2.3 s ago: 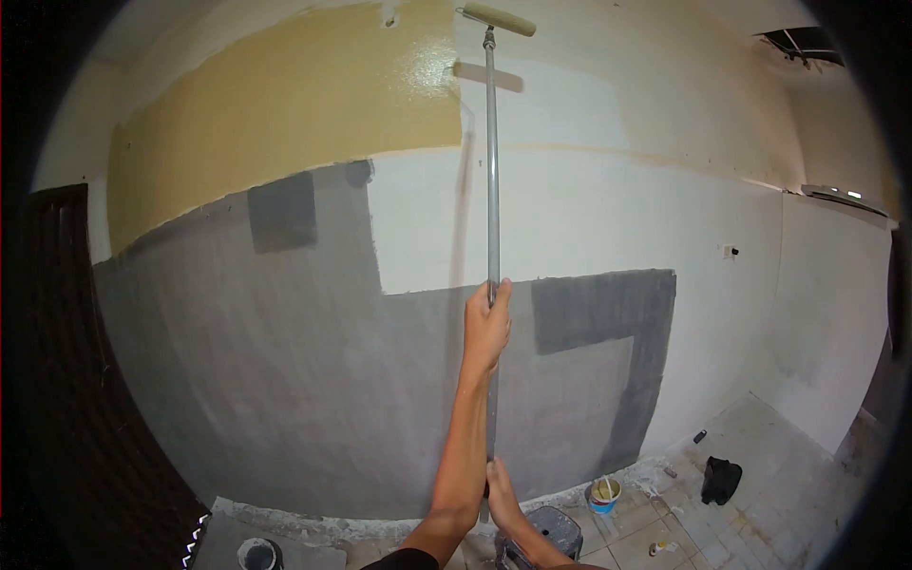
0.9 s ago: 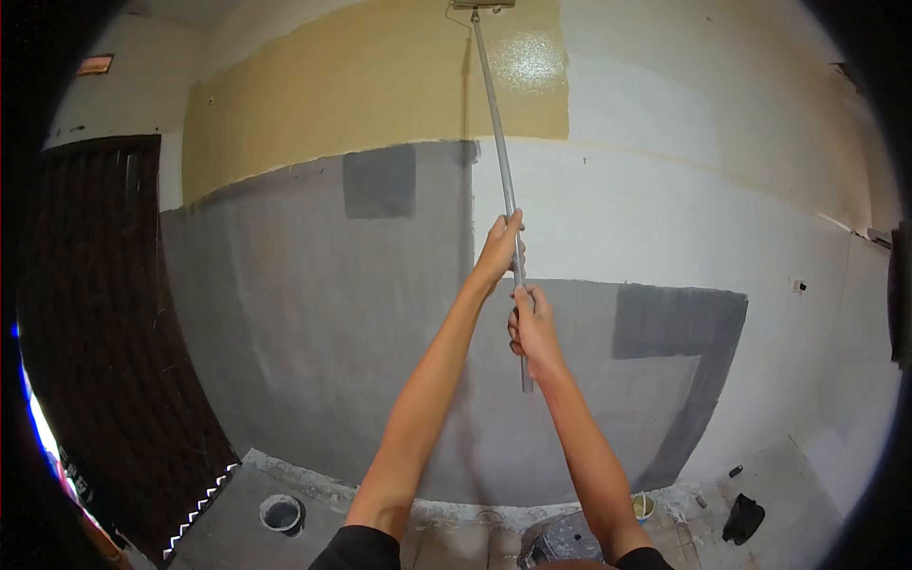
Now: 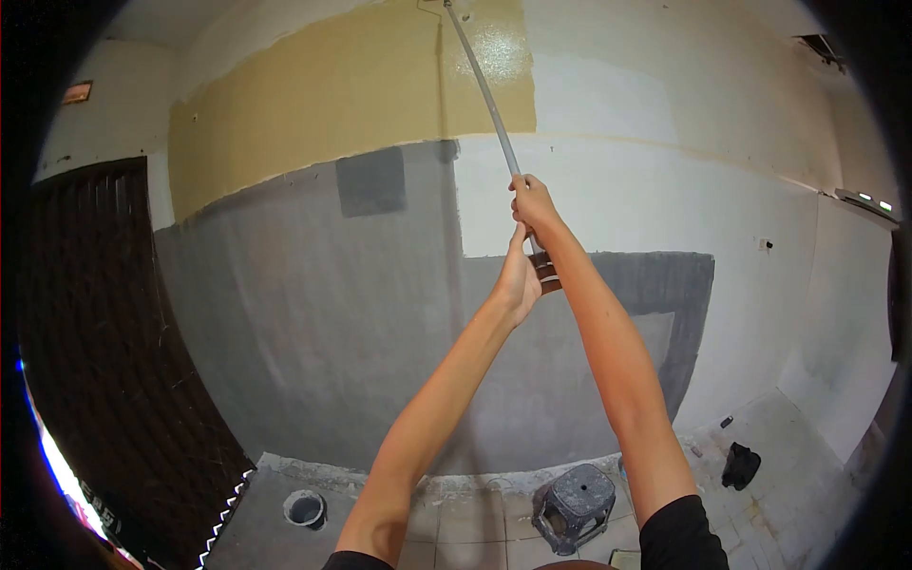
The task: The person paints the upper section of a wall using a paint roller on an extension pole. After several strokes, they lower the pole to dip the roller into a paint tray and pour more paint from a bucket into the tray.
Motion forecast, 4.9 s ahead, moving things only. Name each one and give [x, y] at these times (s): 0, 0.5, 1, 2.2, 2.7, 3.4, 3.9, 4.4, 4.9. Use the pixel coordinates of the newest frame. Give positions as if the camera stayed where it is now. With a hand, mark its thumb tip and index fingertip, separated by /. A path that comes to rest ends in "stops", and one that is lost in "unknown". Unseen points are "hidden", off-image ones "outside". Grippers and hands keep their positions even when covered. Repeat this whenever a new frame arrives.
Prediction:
paint roller on extension pole: [496, 121] [457, 126] [413, 134] [467, 123] [512, 133] [504, 143] [539, 153] [597, 149] [612, 128]
left hand: [522, 220]/[546, 232] [464, 223]/[492, 233] [429, 257]/[439, 261] [489, 204]/[491, 216] [548, 239]/[525, 219] [541, 244]/[531, 217] [596, 264]/[582, 226] [649, 275]/[634, 229] [659, 247]/[639, 201]
right hand: [513, 178]/[508, 191] [474, 179]/[471, 190] [441, 205]/[448, 218] [486, 190]/[489, 188] [535, 215]/[530, 213] [531, 231]/[534, 200] [577, 246]/[573, 216] [645, 243]/[638, 219] [659, 207]/[649, 183]

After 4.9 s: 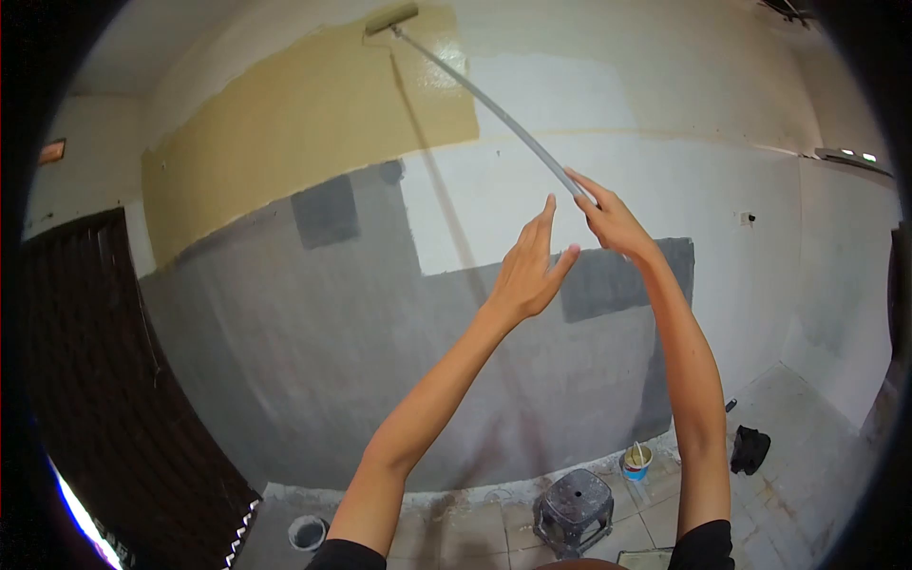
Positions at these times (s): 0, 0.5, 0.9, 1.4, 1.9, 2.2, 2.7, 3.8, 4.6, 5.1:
paint roller on extension pole: [510, 123] [476, 101] [456, 119] [384, 158] [407, 90] [478, 105] [456, 74] [395, 120] [341, 193] [327, 172]
left hand: [575, 249]/[548, 199] [558, 233]/[536, 182] [518, 260]/[500, 209] [410, 278]/[402, 244] [391, 293]/[386, 254] [428, 305]/[420, 264] [512, 297]/[498, 247] [423, 208]/[418, 192] [347, 275]/[354, 247] [355, 288]/[350, 252]
right hand: [579, 201]/[567, 176] [527, 157]/[520, 136] [516, 190]/[510, 164] [439, 244]/[440, 221] [490, 151]/[485, 131] [577, 186]/[569, 163] [526, 121]/[515, 102] [448, 180]/[449, 157] [386, 275]/[387, 249] [363, 233]/[364, 206]

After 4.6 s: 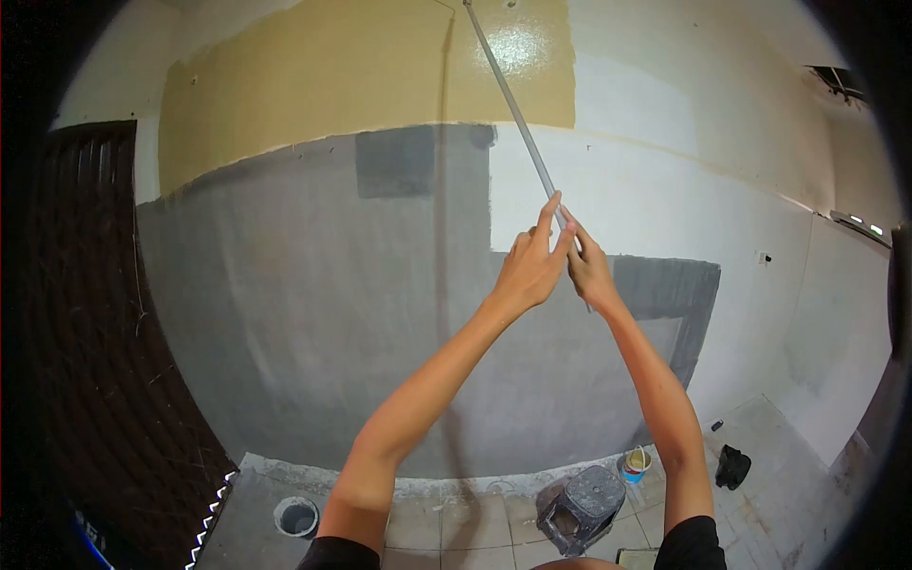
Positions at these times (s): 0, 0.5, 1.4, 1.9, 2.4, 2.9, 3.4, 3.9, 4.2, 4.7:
paint roller on extension pole: [527, 135] [520, 107] [546, 120] [538, 106] [494, 147] [466, 113] [456, 96] [505, 118] [523, 79] [548, 119]
left hand: [570, 227]/[557, 199] [583, 244]/[565, 202] [606, 265]/[591, 224] [588, 270]/[578, 234] [499, 276]/[492, 237] [464, 284]/[460, 248] [447, 288]/[446, 255] [460, 298]/[458, 266] [500, 292]/[494, 262] [579, 236]/[563, 217]
right hand: [565, 238]/[563, 212] [550, 186]/[549, 159] [581, 209]/[581, 183] [583, 192]/[580, 164] [538, 253]/[538, 225] [508, 214]/[511, 187] [497, 183]/[500, 158] [573, 232]/[572, 207] [586, 161]/[580, 138] [605, 212]/[599, 188]

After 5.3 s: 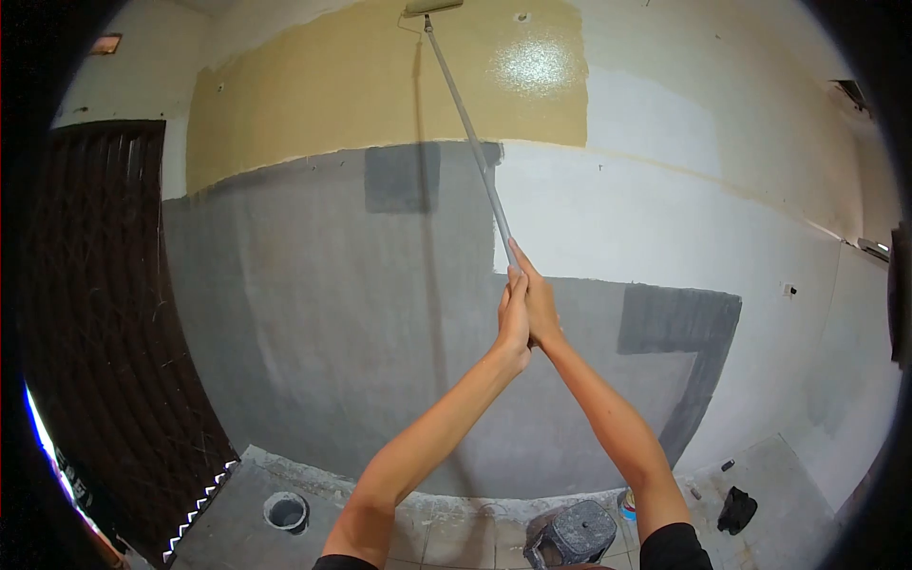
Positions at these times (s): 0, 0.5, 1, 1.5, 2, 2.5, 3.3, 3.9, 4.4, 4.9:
paint roller on extension pole: [482, 161] [428, 158] [368, 145] [343, 159] [352, 188] [390, 170] [458, 175] [420, 148] [355, 154] [308, 201]
left hand: [522, 272]/[524, 274] [459, 259]/[470, 266] [381, 229]/[406, 237] [338, 243]/[370, 253] [359, 305]/[376, 321] [414, 290]/[430, 317] [509, 281]/[534, 296] [458, 246]/[481, 266] [372, 251]/[382, 271] [320, 315]/[333, 329]
right hand: [513, 275]/[513, 244] [455, 262]/[458, 228] [382, 232]/[394, 199] [356, 244]/[367, 214] [365, 262]/[380, 253] [413, 238]/[429, 228] [484, 230]/[492, 223] [440, 194]/[451, 187] [370, 196]/[383, 188] [319, 264]/[333, 261]

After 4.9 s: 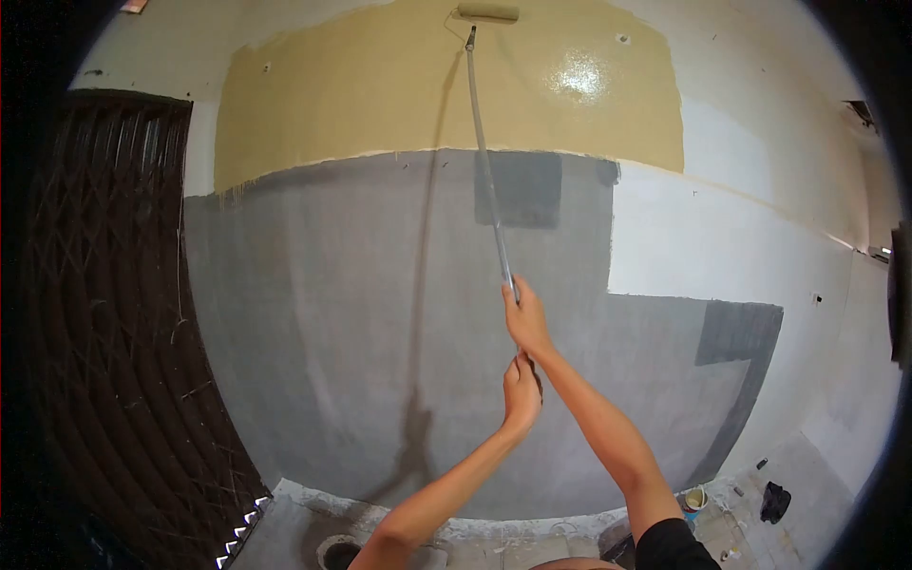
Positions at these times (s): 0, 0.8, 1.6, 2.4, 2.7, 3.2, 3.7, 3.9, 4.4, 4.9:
paint roller on extension pole: [492, 199] [509, 199] [620, 160] [554, 272] [526, 322] [408, 362] [325, 243] [377, 242] [433, 222] [336, 246]
left hand: [520, 350]/[536, 367] [548, 357]/[568, 364] [665, 272]/[677, 290] [570, 468]/[569, 488] [540, 526]/[533, 550] outside [230, 460]/[223, 474] [283, 466]/[268, 486] [328, 459]/[310, 482] [242, 415]/[232, 427]
right hand: [506, 284]/[511, 279] [528, 291]/[534, 283] [629, 214]/[625, 208] [562, 349]/[567, 362] [521, 365]/[525, 385] [390, 419]/[381, 426] [263, 423]/[262, 398] [302, 396]/[290, 375] [348, 395]/[336, 373] [265, 347]/[304, 319]

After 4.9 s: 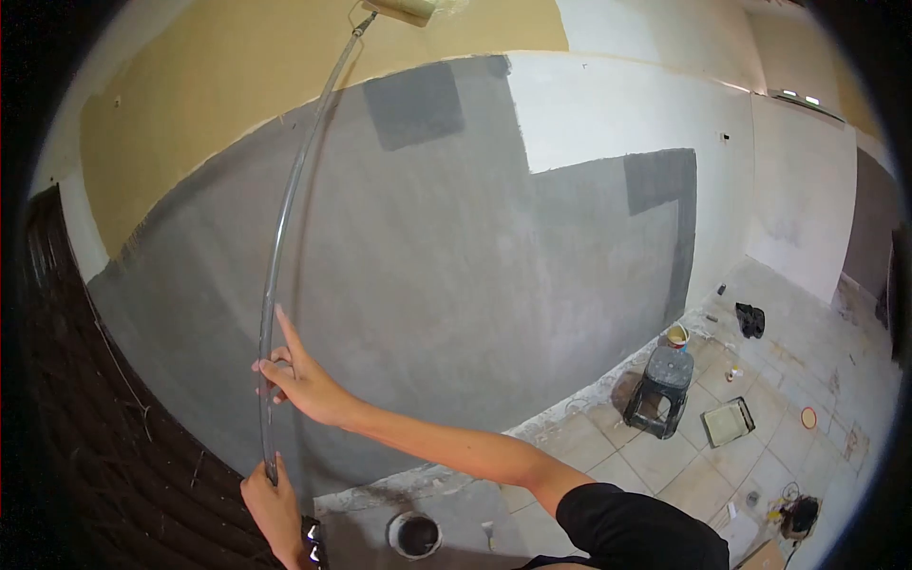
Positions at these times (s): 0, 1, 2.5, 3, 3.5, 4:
paint roller on extension pole: [284, 214] [254, 162] [711, 338] [719, 406] [740, 402] [719, 390]
left hand: [275, 459]/[274, 480] [194, 331]/[186, 334] [642, 380]/[630, 386] [667, 392]/[648, 397] [707, 407]/[689, 411] [707, 398]/[690, 407]
right hand: [262, 365]/[282, 311] [206, 248]/[248, 204] [727, 323]/[727, 335] [725, 409]/[726, 417] [736, 404]/[739, 410] [712, 391]/[714, 395]

